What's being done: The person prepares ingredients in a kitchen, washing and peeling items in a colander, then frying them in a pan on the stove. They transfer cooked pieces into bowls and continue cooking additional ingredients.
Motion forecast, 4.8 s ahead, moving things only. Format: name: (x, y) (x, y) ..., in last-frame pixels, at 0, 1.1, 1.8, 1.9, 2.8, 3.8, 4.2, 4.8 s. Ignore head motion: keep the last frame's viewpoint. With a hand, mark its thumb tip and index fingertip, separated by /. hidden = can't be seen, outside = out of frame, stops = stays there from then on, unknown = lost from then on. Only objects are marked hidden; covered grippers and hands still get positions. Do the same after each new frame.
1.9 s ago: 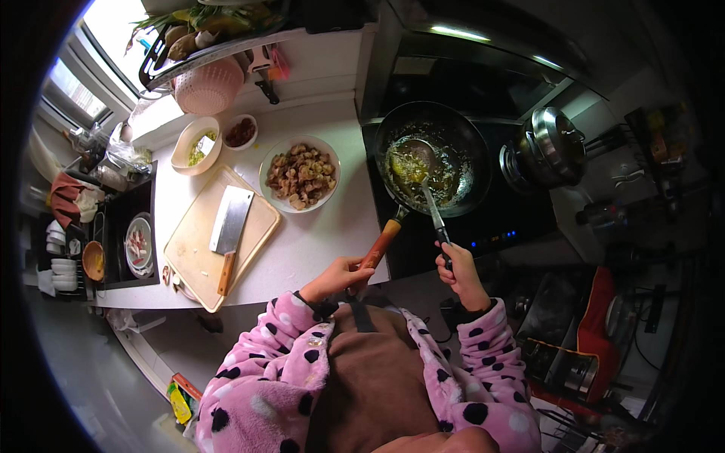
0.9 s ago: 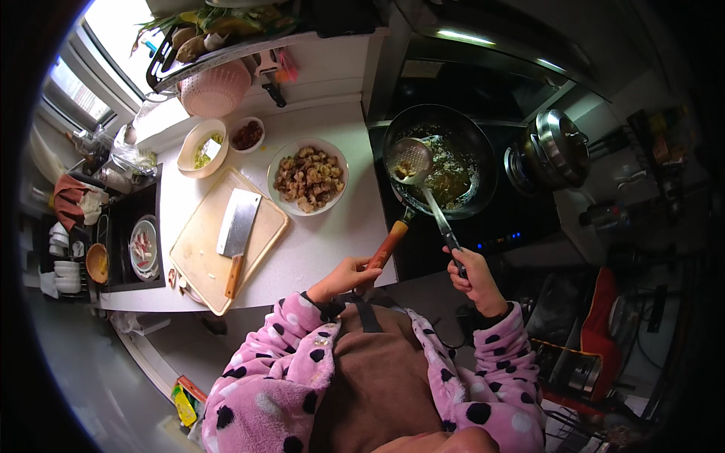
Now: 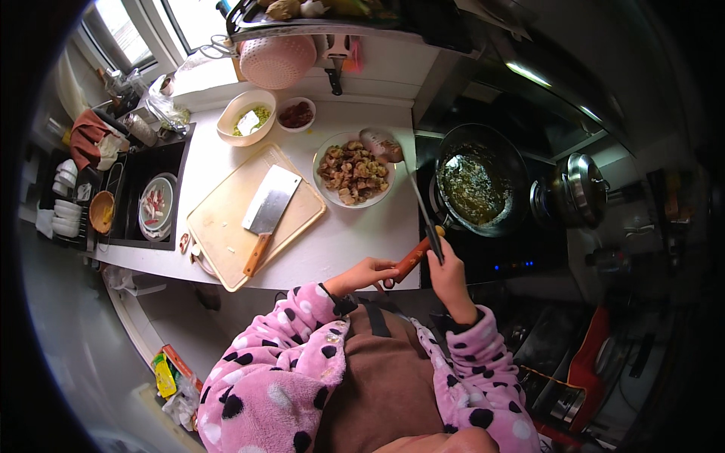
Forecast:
metal slotted ladle: (408, 176) (485, 208) (510, 209) (510, 208) (493, 217) stops
small white bowl: (296, 114) (296, 114) (296, 114) (296, 114) (309, 163) (324, 236) (315, 236) (311, 229)
white bowl of fried meat: (353, 170) (355, 167) (358, 150) stops
red dates: hidden hidden hidden hidden (310, 167) (323, 232) (307, 228) hidden
pile of peanuts: hidden hidden hidden hidden (315, 175) (336, 249) (327, 246) (315, 234)
left hand: (397, 271)/(403, 267) (341, 200)/(346, 201) (287, 142)/(287, 147) (288, 135)/(288, 141) (292, 185)/(294, 180) (314, 258)/(315, 242) (298, 248)/(298, 233) (265, 176)/(260, 169)
right hand: (433, 250)/(436, 235) (500, 276)/(485, 268) (493, 266)/(510, 258) (490, 266)/(508, 259) (453, 247)/(469, 227) (348, 241)/(347, 230) (338, 244)/(339, 232) (337, 239)/(338, 228)

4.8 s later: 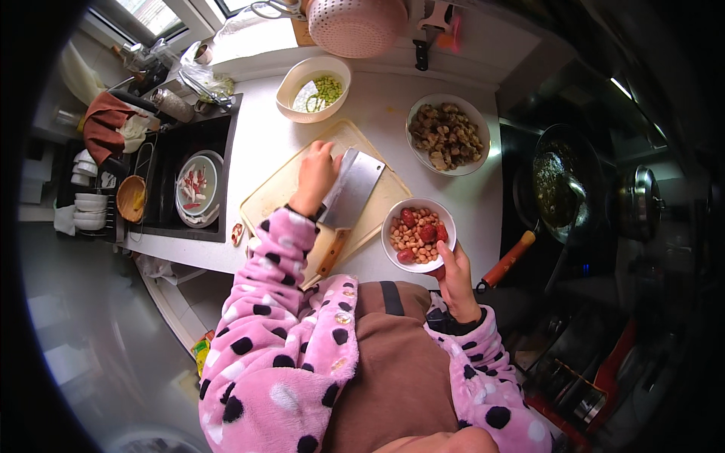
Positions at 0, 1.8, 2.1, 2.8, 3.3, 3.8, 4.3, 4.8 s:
metal slotted ladle: (575, 221) (575, 221) (575, 221) (575, 221) (575, 221) (575, 221) (586, 235) (599, 243)
small white bowl: (418, 234) (418, 234) (421, 232) (422, 234) (448, 249) (528, 210) (562, 168) (590, 161)
pile of peanuts: (413, 234) (416, 232) (419, 230) (422, 232) (441, 245) (521, 209) (559, 186) (578, 214)
left hand: (342, 158)/(335, 149) (328, 176)/(320, 169) (307, 173)/(296, 172) (386, 228)/(379, 218) (373, 211)/(375, 200) (515, 201)/(511, 198) (564, 177)/(566, 150) (574, 175)/(593, 152)
right hand: (441, 243)/(437, 227) (447, 236)/(436, 224) (450, 236)/(438, 223) (449, 238)/(441, 224) (475, 256)/(465, 238) (544, 270)/(571, 264) (559, 280)/(569, 270) (566, 302)/(576, 292)

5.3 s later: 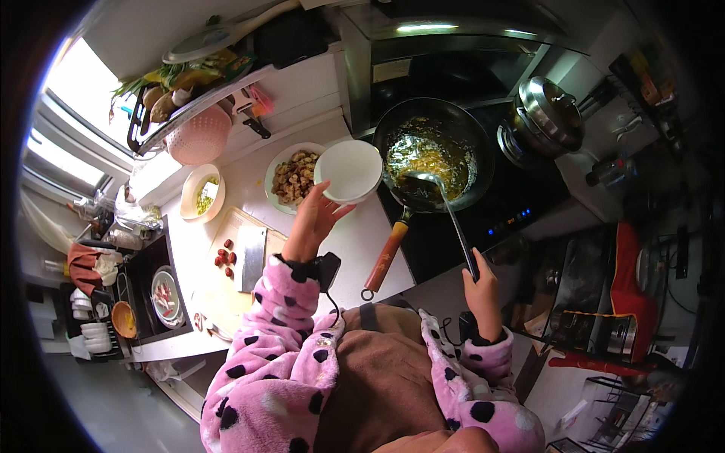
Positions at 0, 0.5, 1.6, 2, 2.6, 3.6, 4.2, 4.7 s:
metal slotted ladle: (446, 204) (476, 174) (463, 202) (478, 172) (480, 182) (466, 193) (405, 233) (405, 233)
small white bowl: (348, 172) (299, 202) (229, 218) (239, 198) (247, 190) stops
left hand: (326, 182)/(337, 178) (275, 209)/(283, 198) (226, 231)/(231, 231) (236, 209)/(240, 208) (250, 199)/(253, 203) (224, 340)/(221, 342) (220, 319)/(217, 320) (221, 330)/(218, 326)
right hand: (468, 271)/(476, 250) (473, 228)/(483, 217) (488, 264)/(496, 242) (484, 240)/(493, 226) (483, 247)/(495, 234) (464, 226)/(484, 210) (311, 309)/(310, 291) (250, 311)/(250, 306)

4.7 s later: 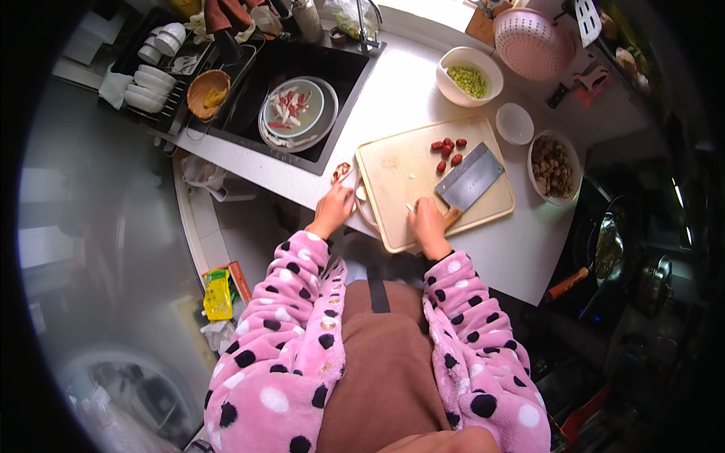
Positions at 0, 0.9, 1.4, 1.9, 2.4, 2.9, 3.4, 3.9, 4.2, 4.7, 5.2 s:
reddish-white peel scrap: (341, 171) (341, 171) (342, 169) (343, 167) (348, 169) (307, 165) (270, 140) (238, 134) (242, 133) (247, 125) hidden
pale blue plastic colander: (293, 109) (293, 109) (293, 109) (293, 109) (293, 109) (293, 109) (293, 109) (305, 118) (303, 114) (313, 123) (299, 109)
left hand: (352, 200)/(351, 193) (368, 206)/(365, 198) (353, 175)/(360, 178) (346, 170)/(346, 182) (355, 178)/(345, 167) (315, 153)/(323, 163) (280, 128)/(287, 134) (241, 125)/(249, 132) (244, 125)/(252, 132) (249, 117)/(258, 124) (268, 88)/(275, 89)
right hand: (412, 213)/(419, 208) (417, 181)/(422, 181) (405, 180)/(408, 180) (358, 184)/(357, 179) (355, 212)/(357, 207) (302, 173)/(306, 164) (295, 118)/(296, 117) (331, 123)/(341, 120) (326, 114)/(331, 107) (336, 130)/(340, 132) (321, 120)/(321, 119)

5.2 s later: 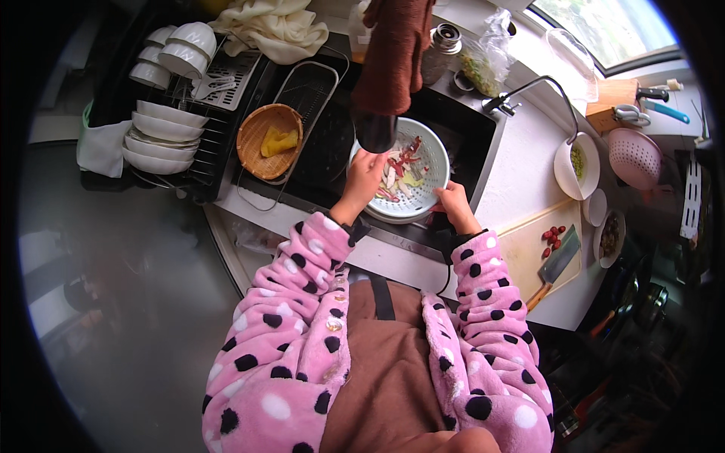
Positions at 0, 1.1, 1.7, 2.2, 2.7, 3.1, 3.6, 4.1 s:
pale blue plastic colander: (402, 169) (414, 170) (416, 172) (420, 173) (419, 173) (417, 173) (413, 182) (461, 203)
yellow-green vegetable peeler: hidden (438, 179) (403, 188) (404, 183) (391, 188) (398, 192) (394, 202) (406, 204)
left hand: (382, 155)/(386, 152) (427, 183)/(425, 175) (406, 165)/(400, 157) (408, 164)/(405, 154) (405, 161)/(404, 157) (418, 180)/(417, 173) (408, 184)/(412, 182) (421, 190)/(421, 189)
right hand: (435, 190)/(430, 185) (454, 197)/(450, 190) (451, 201)/(445, 196) (454, 204)/(448, 198) (452, 204)/(446, 198) (452, 205)/(446, 198) (448, 210)/(443, 204) (487, 231)/(484, 223)

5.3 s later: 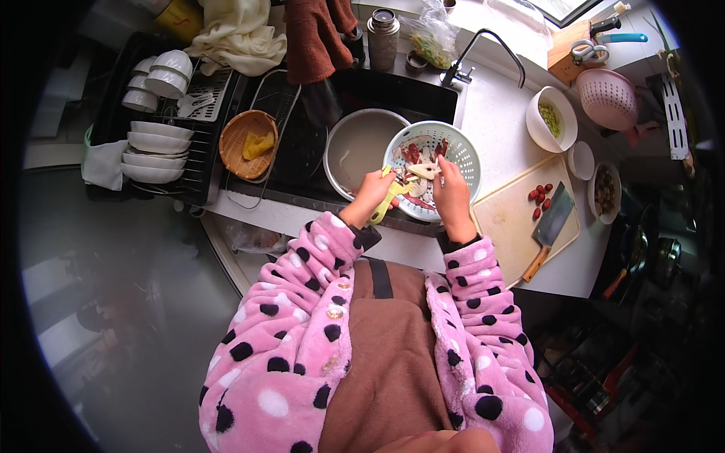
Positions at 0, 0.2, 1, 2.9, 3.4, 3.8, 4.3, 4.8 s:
pale blue plastic colander: (431, 171) (430, 171) (471, 167) (320, 149) (284, 148) (285, 145) (282, 147) (291, 155)
round metal basin: (365, 153) (365, 153) (365, 153) (365, 153) (375, 157) (362, 147) (354, 131) (354, 131)
yellow-green vegetable peeler: (389, 195) (387, 196) (283, 108) (285, 102) stops
left hand: (395, 172)/(398, 177) (394, 171)/(397, 176) (279, 101)/(281, 102) (298, 170)/(290, 154) (261, 176)/(257, 165) (264, 172)/(262, 162) (262, 173)/(259, 161) (267, 189)/(264, 178)
right hand: (439, 175)/(440, 162) (470, 182)/(480, 168) (496, 201)/(499, 193) (340, 150)/(342, 136) (406, 171)/(412, 175) (390, 168)/(405, 165) (400, 147)/(403, 140) (419, 156)/(422, 154)

